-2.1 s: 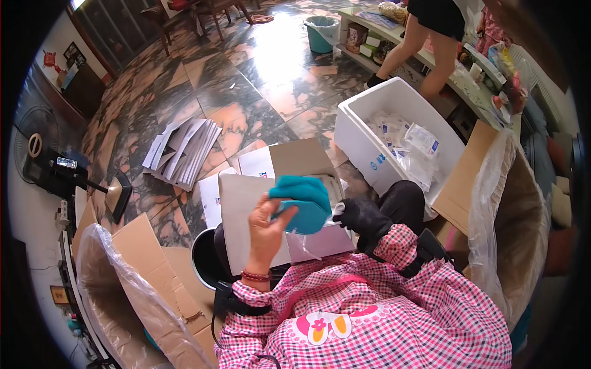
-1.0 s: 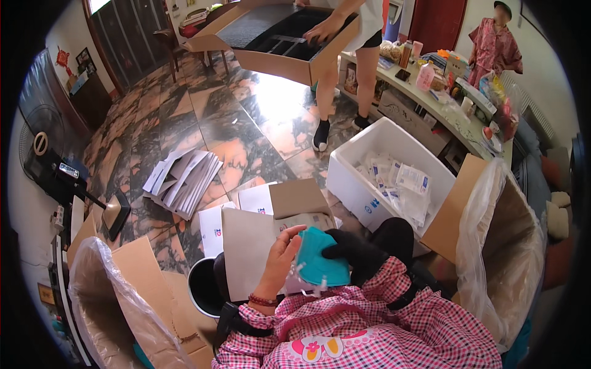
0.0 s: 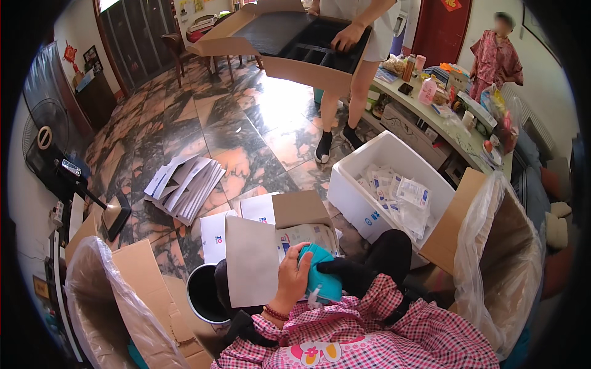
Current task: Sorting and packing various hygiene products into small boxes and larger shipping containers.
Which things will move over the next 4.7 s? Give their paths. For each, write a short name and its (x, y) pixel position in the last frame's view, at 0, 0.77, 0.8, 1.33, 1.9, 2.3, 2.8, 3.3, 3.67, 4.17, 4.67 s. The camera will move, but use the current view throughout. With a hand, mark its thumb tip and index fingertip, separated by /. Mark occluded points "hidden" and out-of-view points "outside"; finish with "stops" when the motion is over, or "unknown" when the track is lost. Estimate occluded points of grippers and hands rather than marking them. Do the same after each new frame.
stack of teal face masks: (319, 273) (328, 271) (329, 271) (370, 226) (353, 238) (349, 249) (380, 228) (385, 234) (352, 266) (316, 291) (313, 304)
left hand: (311, 256)/(309, 244) (316, 275)/(315, 266) (316, 276)/(315, 267) (281, 252)/(279, 256) (305, 259)/(297, 230) (324, 264)/(325, 257) (293, 267)/(293, 267) (281, 265)/(280, 265) (295, 268)/(294, 266) (307, 286)/(307, 279) (301, 290)/(303, 283)
right hand: (320, 267)/(310, 265) (330, 270)/(324, 258) (331, 271)/(325, 259) (371, 224)/(363, 215) (350, 237)/(348, 226) (349, 246)/(347, 237) (380, 224)/(376, 214) (385, 229)/(382, 220) (355, 264)/(344, 241) (317, 285)/(301, 278) (309, 297)/(303, 290)

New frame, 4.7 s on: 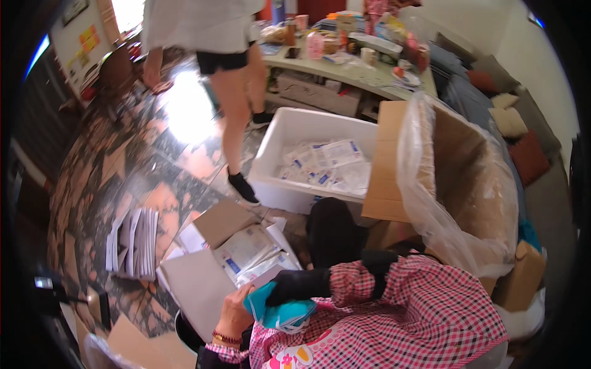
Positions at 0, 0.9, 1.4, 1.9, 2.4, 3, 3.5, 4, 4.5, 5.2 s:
stack of teal face masks: (277, 308) (372, 272) (295, 262) (271, 261) (253, 238) (279, 190) (274, 192) (300, 164) (290, 218) (286, 302)
left hand: (259, 299)/(258, 293) (174, 314)/(176, 317) (165, 319)/(170, 307) (195, 326)/(193, 321) (199, 305)/(181, 292) (250, 280)/(255, 280) (248, 279)/(263, 279) (252, 296)/(257, 298) (228, 287)/(238, 298) (272, 307)/(269, 302)
right hand: (269, 304)/(261, 299) (351, 274)/(332, 263) (290, 243)/(280, 241) (269, 250)/(258, 247) (251, 230)/(246, 223) (278, 178)/(271, 168) (269, 182)/(262, 175) (309, 145)/(302, 143) (299, 204)/(286, 193) (277, 299)/(270, 302)

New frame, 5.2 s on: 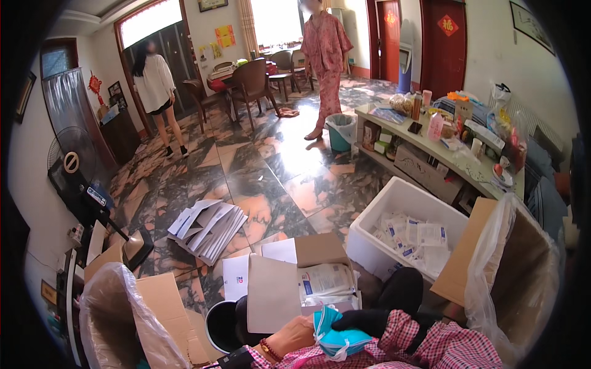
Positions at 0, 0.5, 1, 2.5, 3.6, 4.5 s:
stack of teal face masks: (338, 334) (331, 337) (347, 337) (336, 337) (325, 334) (335, 342)
left hand: (324, 333)/(323, 329) (319, 340)/(324, 332) (319, 347)/(326, 339) (331, 364)/(342, 354) (329, 366)/(339, 354) outside/(334, 368)
right hand: (334, 328)/(323, 329) (337, 338)/(324, 338) (345, 341)/(335, 338) (343, 333)/(329, 334) (327, 338)/(320, 332) (343, 344)/(329, 348)

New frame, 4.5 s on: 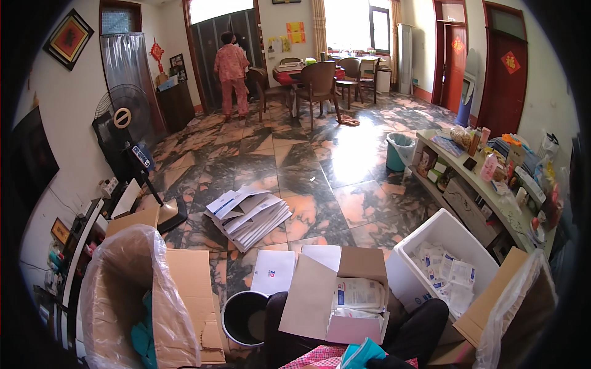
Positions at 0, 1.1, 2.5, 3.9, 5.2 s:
stack of teal face masks: (362, 356) (360, 328) (394, 361) (387, 355) (387, 320)
left hand: outside (351, 356)/(360, 348) outside outside (241, 310)/(244, 310)
right hand: (371, 359)/(355, 361) (368, 322)/(364, 312) (397, 357)/(386, 365) (392, 341)/(375, 342) (398, 310)/(387, 305)

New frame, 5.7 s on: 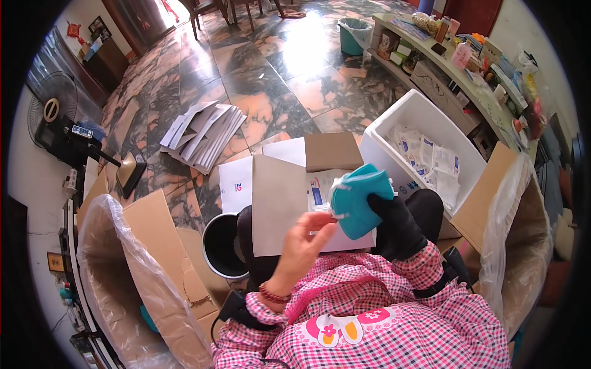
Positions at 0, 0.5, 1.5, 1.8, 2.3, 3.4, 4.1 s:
stack of teal face masks: (358, 200) (329, 195) (348, 219) (348, 213) (347, 214) hidden (336, 224)
left hand: (328, 224)/(326, 217) (319, 200)/(295, 183) (334, 218)/(329, 213) (331, 219)/(322, 215) (327, 213)/(320, 215) (324, 215)/(310, 208) (331, 217)/(323, 209)
right hand: (367, 198)/(358, 186) (369, 210)/(356, 209) unknown

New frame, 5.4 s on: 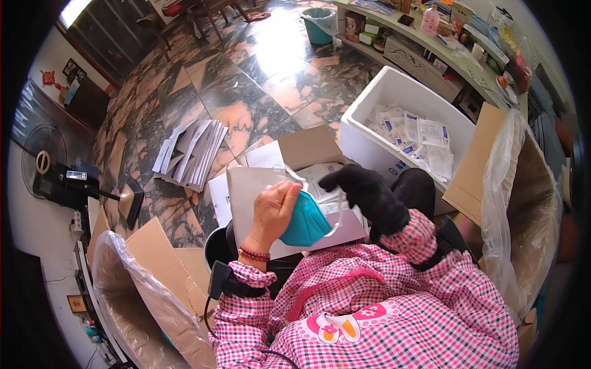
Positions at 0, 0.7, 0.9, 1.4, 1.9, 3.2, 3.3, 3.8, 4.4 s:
stack of teal face masks: (304, 220) (315, 225) (318, 221) (306, 213) (335, 222) (326, 221) (328, 225) (315, 226) (308, 219)
left hand: (296, 186)/(291, 193) (319, 188)/(308, 199) (321, 184)/(310, 194) (302, 177)/(303, 194) (332, 200)/(330, 198) (319, 182)/(314, 190) (325, 188)/(317, 195) (318, 190)/(309, 202) (299, 182)/(300, 199)
right hand: (340, 196)/(327, 185) (334, 209)/(321, 201) (331, 212)/(321, 202) (333, 255)/(326, 251) (345, 196)/(340, 191) (349, 201)/(339, 191) (348, 204)/(337, 194) (344, 254)/(338, 250) (346, 270)/(336, 267)

